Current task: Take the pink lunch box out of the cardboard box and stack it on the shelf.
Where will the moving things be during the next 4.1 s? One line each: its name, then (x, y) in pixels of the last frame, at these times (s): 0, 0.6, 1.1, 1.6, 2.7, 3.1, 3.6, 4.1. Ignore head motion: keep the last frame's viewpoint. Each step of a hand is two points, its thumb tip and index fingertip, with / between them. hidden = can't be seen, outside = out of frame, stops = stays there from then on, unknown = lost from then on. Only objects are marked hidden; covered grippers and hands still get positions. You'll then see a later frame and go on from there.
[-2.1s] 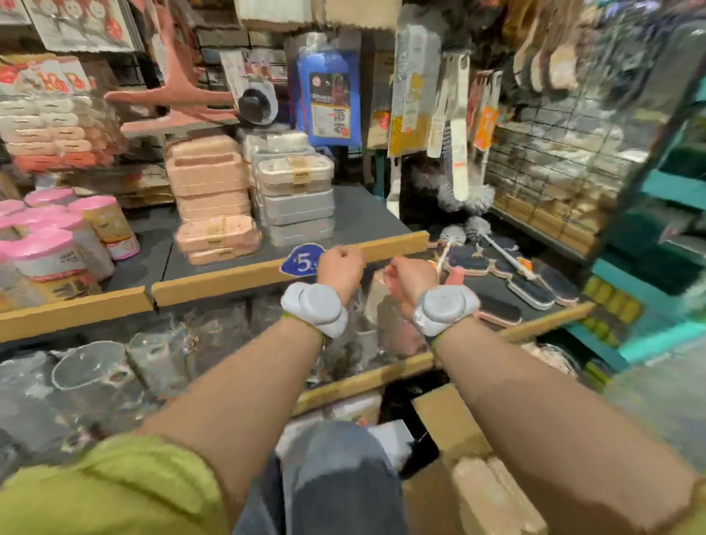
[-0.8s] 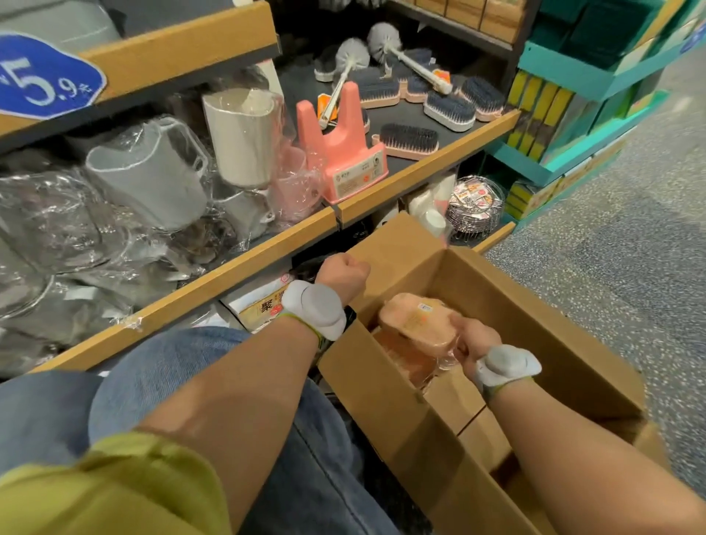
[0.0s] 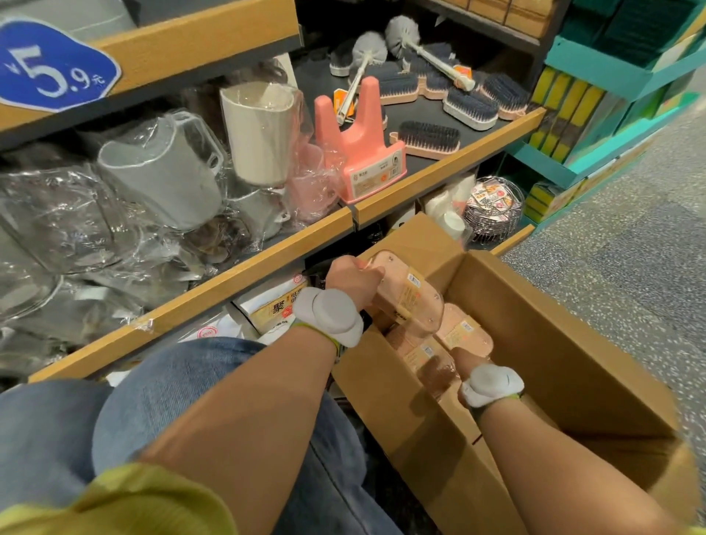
pink lunch box: (405, 291) (378, 263) (210, 128) outside outside outside outside outside
pink lunch box: (424, 362) (423, 329) (360, 177) outside outside outside outside outside
left hand: (379, 266)/(368, 267) (353, 238)/(339, 242) (119, 100)/(133, 120) outside outside outside outside (200, 92)/(210, 112)
right hand: (450, 350)/(454, 358) (441, 311)/(441, 319) (412, 150)/(398, 180) outside outside outside outside (329, 57)/(326, 109)

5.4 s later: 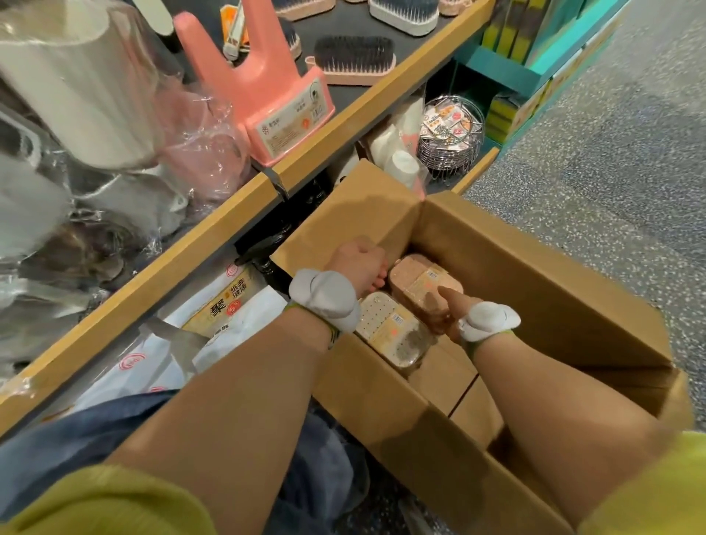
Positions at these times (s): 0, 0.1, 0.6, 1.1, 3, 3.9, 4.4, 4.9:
pink lunch box: (425, 285) (427, 283) (433, 256) (394, 253) hidden hidden hidden hidden
left hand: (377, 253)/(387, 265) (377, 253)/(387, 266) (385, 228)/(378, 254) (398, 250)/(371, 234) unknown
right hand: (431, 287)/(442, 306) (434, 285)/(445, 303) (470, 267)/(455, 270) (434, 292)/(440, 304) unknown

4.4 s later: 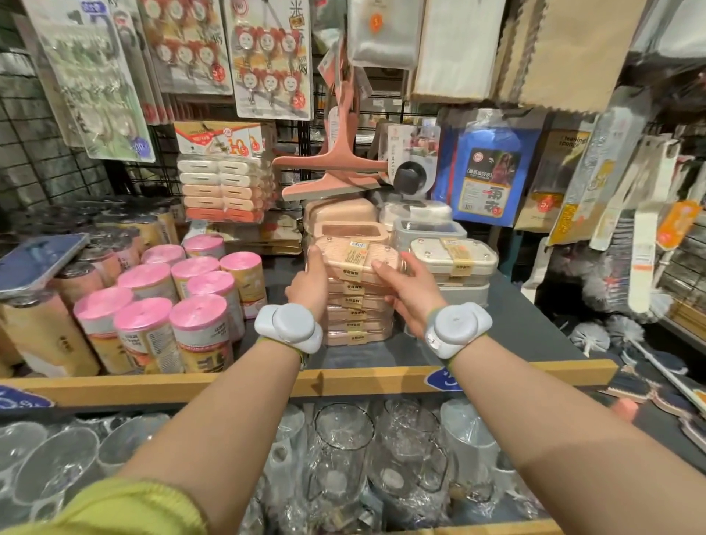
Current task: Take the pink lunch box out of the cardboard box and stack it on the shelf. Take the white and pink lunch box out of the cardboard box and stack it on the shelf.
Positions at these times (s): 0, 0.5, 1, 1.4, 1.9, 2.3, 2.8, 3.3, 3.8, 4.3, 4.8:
left hand: (313, 239)/(318, 272) (316, 249)/(325, 277) (313, 251)/(299, 267) (394, 294)/(414, 319) (661, 481)/(680, 528) outside outside outside outside outside outside
right hand: (372, 264)/(390, 251) (360, 300)/(394, 263) (379, 299)/(396, 272) (478, 333)/(480, 313) outside outside outside outside outside outside outside

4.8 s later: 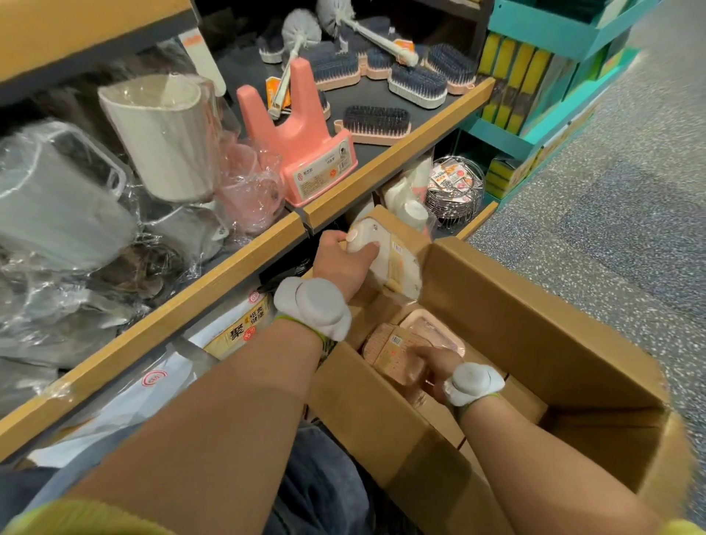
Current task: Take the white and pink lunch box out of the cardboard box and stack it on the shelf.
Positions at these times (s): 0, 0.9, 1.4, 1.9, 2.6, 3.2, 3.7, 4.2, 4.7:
white lunch box: (385, 258) outside hidden outside outside outside stops
pink lunch box: (397, 355) (222, 140) outside outside outside outside outside outside outside
left hand: (377, 238)/(349, 233) outside unknown
right hand: (406, 349)/(415, 350) (307, 107)/(298, 117) outside outside outside outside outside outside outside

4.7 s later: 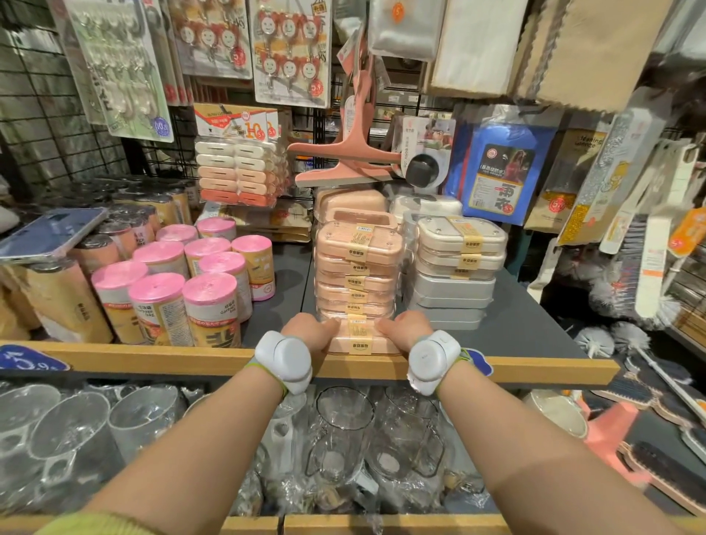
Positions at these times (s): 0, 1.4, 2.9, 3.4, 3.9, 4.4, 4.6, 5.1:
pink lunch box: (360, 335) (364, 356) stops
left hand: (337, 316)/(324, 346) (374, 310)/(369, 327) outside outside outside outside outside outside
right hand: (380, 322)/(395, 333) (421, 324)/(420, 337) outside unknown

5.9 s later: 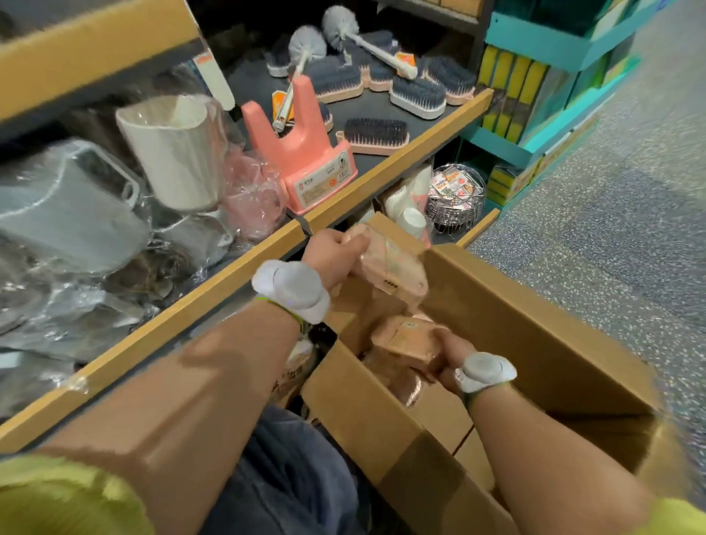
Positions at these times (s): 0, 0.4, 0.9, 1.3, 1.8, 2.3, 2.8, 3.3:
pink lunch box: (387, 265) (309, 170) outside outside outside outside outside outside
pink lunch box: (410, 341) (403, 261) outside hidden outside outside outside outside
left hand: (371, 229)/(361, 251) (235, 121)/(247, 146) unknown
right hand: (429, 329)/(424, 334) (438, 253)/(423, 270) (163, 20)/(178, 41) outside outside outside outside outside

